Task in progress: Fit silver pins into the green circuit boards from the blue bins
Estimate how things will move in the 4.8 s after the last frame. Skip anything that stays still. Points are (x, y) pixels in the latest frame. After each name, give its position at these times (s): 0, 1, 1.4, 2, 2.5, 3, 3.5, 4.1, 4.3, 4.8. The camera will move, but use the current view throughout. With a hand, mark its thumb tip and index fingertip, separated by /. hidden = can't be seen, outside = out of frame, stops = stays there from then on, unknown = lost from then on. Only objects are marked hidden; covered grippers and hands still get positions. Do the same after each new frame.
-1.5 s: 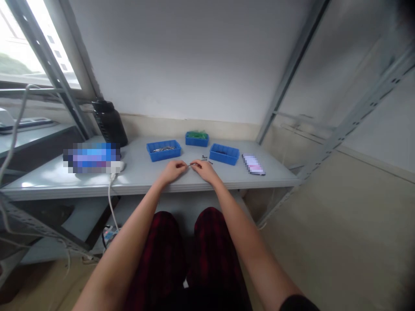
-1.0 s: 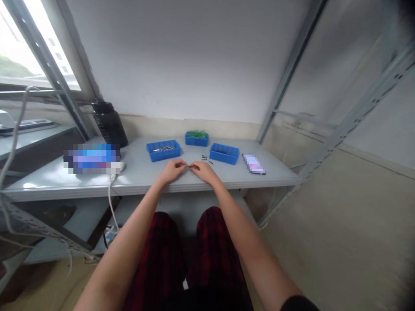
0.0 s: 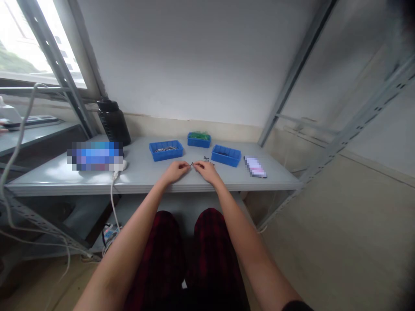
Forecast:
small dark metal pin: (213, 164) hidden hidden (201, 164) (191, 167) stops
right hand: (194, 166)/(192, 167) (204, 160)/(203, 161) (213, 160)/(213, 159) (204, 165)/(202, 166) (193, 167)/(191, 167) (194, 167)/(192, 166) (194, 167)/(192, 166) (194, 165)/(192, 165) (195, 165)/(191, 164) (194, 168)/(191, 167)

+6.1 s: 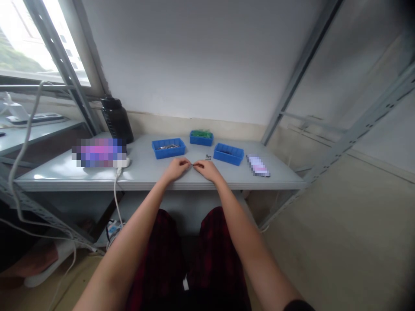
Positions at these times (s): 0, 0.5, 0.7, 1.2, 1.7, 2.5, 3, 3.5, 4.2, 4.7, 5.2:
small dark metal pin: (192, 164) (194, 163) (194, 163) (193, 164) (192, 165) (193, 164) (194, 163) (192, 165) (193, 162) (195, 162) (225, 140)
right hand: (194, 167)/(192, 167) (197, 163)/(193, 162) (196, 163)/(193, 162) (197, 163)/(193, 162) (194, 168)/(191, 168) (196, 164)/(193, 163) (197, 163)/(194, 163) (196, 168)/(192, 168) (195, 165)/(194, 165) (195, 164)/(193, 162) (225, 141)/(224, 140)

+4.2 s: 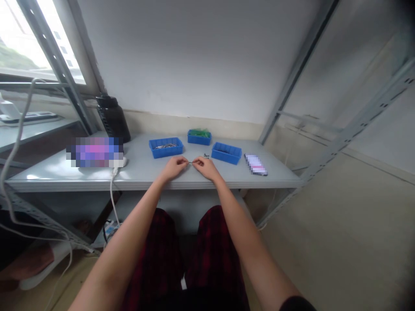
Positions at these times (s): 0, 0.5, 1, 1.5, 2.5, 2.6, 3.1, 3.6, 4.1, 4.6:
small dark metal pin: (191, 162) (193, 161) (223, 139) hidden hidden hidden hidden hidden hidden hidden
small dark metal pin: (206, 158) (206, 158) (206, 158) (201, 159) (190, 163) stops
right hand: (193, 164)/(192, 164) (193, 163)/(191, 161) (223, 140)/(222, 139) (207, 159)/(202, 157) (192, 164)/(189, 162) stops

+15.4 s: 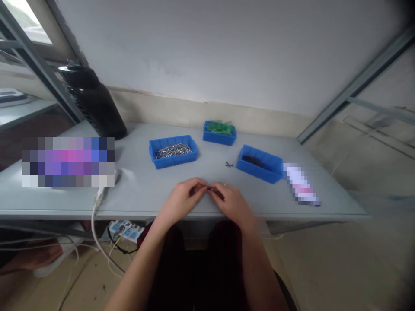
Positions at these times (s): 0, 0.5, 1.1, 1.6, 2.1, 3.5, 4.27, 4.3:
small dark metal pin: (209, 187) (208, 187) (208, 184) (211, 186) (208, 185) (256, 162) hidden hidden
right hand: (209, 192)/(206, 193) (210, 191)/(207, 191) (214, 188)/(208, 183) (214, 189)/(207, 184) (214, 189)/(208, 185) (260, 165)/(257, 163) (229, 163)/(225, 165) (229, 163)/(225, 164)

